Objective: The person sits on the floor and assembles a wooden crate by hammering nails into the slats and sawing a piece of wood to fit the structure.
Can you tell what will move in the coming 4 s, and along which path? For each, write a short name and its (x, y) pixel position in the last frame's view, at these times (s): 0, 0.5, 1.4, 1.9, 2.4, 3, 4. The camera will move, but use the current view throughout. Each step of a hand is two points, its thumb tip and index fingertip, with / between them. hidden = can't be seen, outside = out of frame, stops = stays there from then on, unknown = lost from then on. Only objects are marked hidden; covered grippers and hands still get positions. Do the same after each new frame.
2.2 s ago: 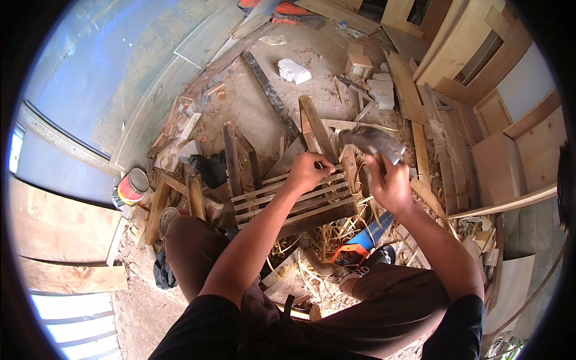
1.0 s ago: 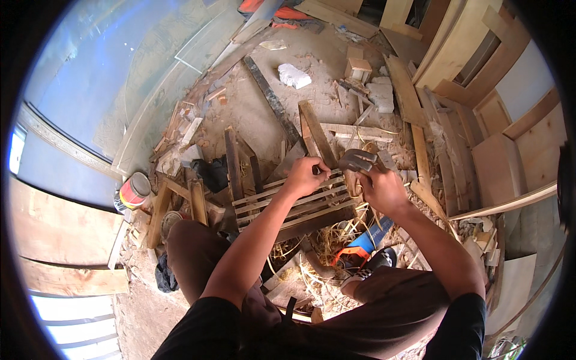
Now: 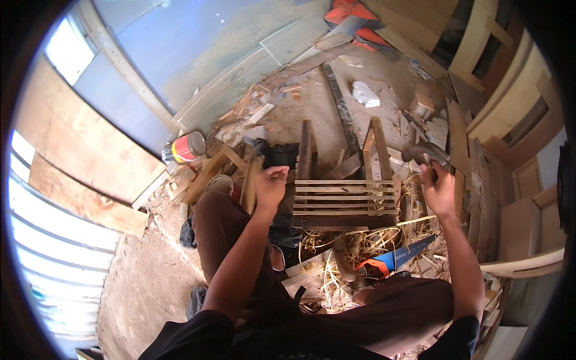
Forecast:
claw hammer: (428, 157) (432, 159) (426, 178) (385, 261) (365, 278) (348, 274) (348, 273)
left hand: (285, 171)/(287, 170) (302, 181)/(299, 179) (301, 180)/(299, 180) (285, 190)/(288, 199) (284, 226)/(281, 229) (283, 241)/(288, 234) (291, 236)/(290, 231)
right hand: (424, 168)/(427, 167) (429, 168)/(431, 182) (423, 186)/(426, 200) (380, 266)/(379, 273) (360, 273)/(360, 273) (344, 274)/(346, 275) (344, 270)/(344, 272)

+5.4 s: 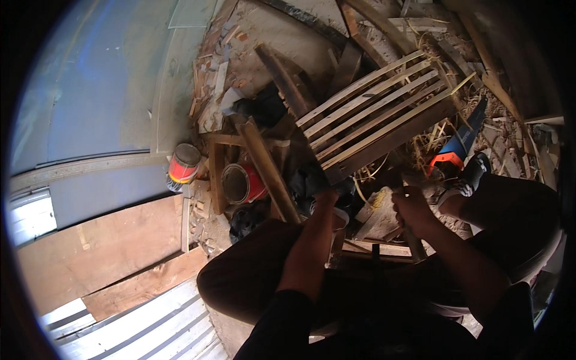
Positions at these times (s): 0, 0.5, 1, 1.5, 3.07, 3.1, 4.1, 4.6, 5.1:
claw hammer: (404, 211) (401, 199) (400, 198) (407, 197) (435, 191) (434, 187) (425, 147) stops
slatted wooden crate: (369, 103) (369, 103) (369, 103) (369, 103) (369, 103) (369, 103) (357, 96) stops
left hand: (330, 192)/(325, 183) (319, 178)/(315, 171) (317, 179)/(318, 175) (325, 178)/(327, 172) (250, 113)/(249, 99) (255, 110)/(254, 99) (298, 119)/(296, 115) stops
right hand: (392, 196)/(392, 201) (392, 198)/(394, 204) (391, 196)/(393, 199) (397, 194)/(401, 194) (426, 181)/(423, 181) (428, 178)/(424, 178) (424, 140)/(415, 142) stops

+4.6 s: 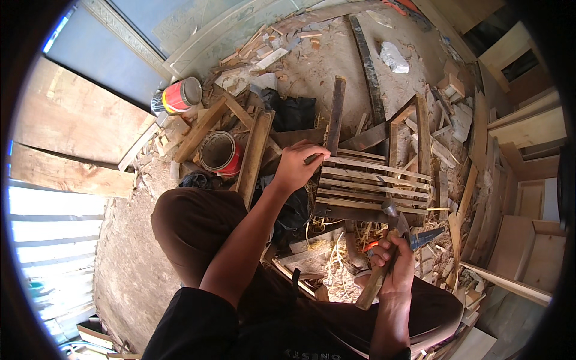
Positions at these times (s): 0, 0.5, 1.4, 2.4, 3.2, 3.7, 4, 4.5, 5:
claw hammer: (392, 239) (392, 239) (368, 166) (351, 162) (355, 161) (352, 162) (364, 157) (359, 159) (350, 155)
right hand: (394, 235)/(386, 232) (395, 234)/(387, 232) (361, 186)/(366, 176) (349, 179)/(353, 162) (351, 177)/(355, 166) (350, 178)/(352, 166) (353, 176)/(357, 161) (350, 177)/(353, 161) (345, 173)/(346, 158)

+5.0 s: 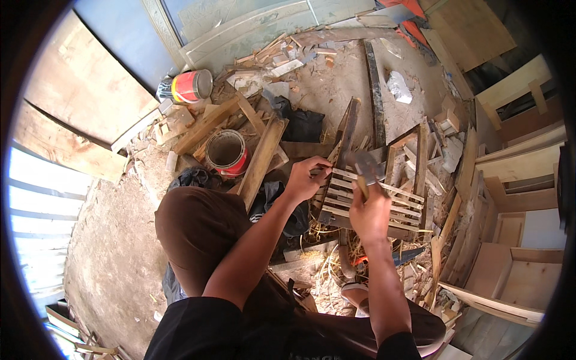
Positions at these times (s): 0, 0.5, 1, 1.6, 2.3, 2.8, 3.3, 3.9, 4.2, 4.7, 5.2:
claw hammer: (364, 173) (363, 177) (352, 181) (359, 211) (350, 289) (376, 291) (382, 284) (365, 268) (347, 262) (331, 248) (330, 252)
slatted wooden crate: (374, 190) (374, 191) (370, 191) (369, 189) (364, 187) (355, 183) (373, 181) (379, 189) (385, 187) (384, 182) (386, 181)
left hand: (329, 170)/(331, 165) (324, 168)/(329, 165) (321, 166)/(326, 164) (324, 159)/(322, 157) (336, 153)/(313, 131) (316, 160)/(315, 148) (341, 158)/(340, 136) (340, 144)/(341, 139) (324, 137)/(346, 135) (366, 156)/(353, 129) (365, 150)/(358, 133)
right hand: (358, 188)/(361, 175) (357, 190)/(359, 184) (348, 195)/(353, 181) (347, 221)/(353, 209) (328, 290)/(331, 282) (346, 287)/(352, 277) (351, 281)/(355, 283) (343, 270)/(349, 261) (331, 259)/(339, 250) (313, 251)/(323, 248) (359, 243)/(355, 247)

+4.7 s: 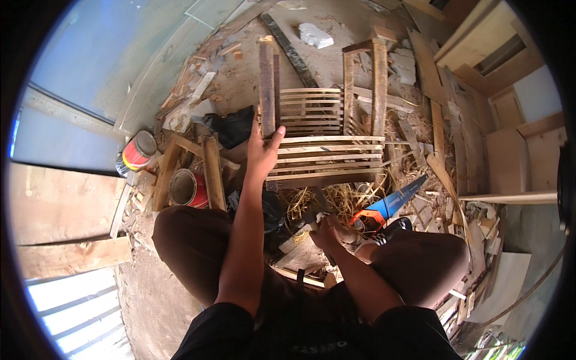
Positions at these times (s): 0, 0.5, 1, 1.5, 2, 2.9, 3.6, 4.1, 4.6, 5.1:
slatted wooden crate: (324, 137) (328, 135) (326, 120) (327, 123) (325, 122) (332, 144) (321, 150) stops
thin wooden slat: (398, 158) (398, 158) (398, 158) (400, 128) (422, 132) (490, 126) (358, 154) (314, 164) (319, 171) (360, 161)
left hand: (284, 126)/(263, 108) (281, 121)/(269, 109) (260, 112)/(246, 108) (255, 123)/(245, 116) (261, 117)/(253, 111) (285, 137)/(270, 120) (235, 147)/(257, 142) (236, 155)/(257, 145) (264, 148)/(259, 148) (259, 149)/(257, 157)
right hand: (309, 232)/(319, 224) (350, 203)/(349, 208) (375, 159)/(373, 160) (362, 140)/(361, 142) (388, 138)/(383, 139) (532, 141)/(521, 126) (394, 127)/(397, 125) (371, 120)/(372, 120) (379, 122)/(377, 130) (390, 126)/(404, 126)

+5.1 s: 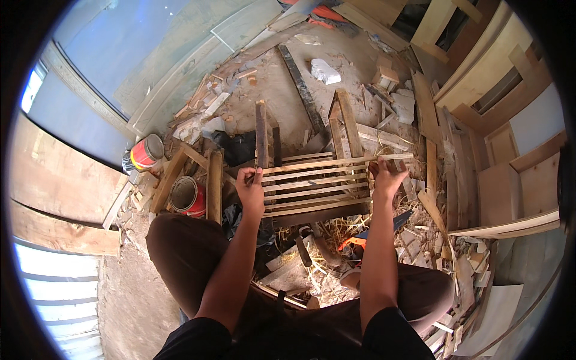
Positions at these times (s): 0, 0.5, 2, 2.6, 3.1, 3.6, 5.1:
thin wooden slat: (338, 162) (338, 162) (334, 163) (336, 163) (336, 163) (433, 131) (336, 168)
left hand: (260, 167)/(256, 174) (259, 166)/(256, 173) (246, 170)/(252, 173) (255, 170)/(254, 169) (255, 170)/(255, 169) (250, 166)/(256, 167) (261, 172)/(259, 174)
right hand: (381, 157)/(395, 158) (374, 157)/(379, 158) (367, 158)/(369, 157) (369, 160)/(372, 157) (369, 161)/(372, 156) (441, 127)/(442, 113) (355, 138)/(352, 133)

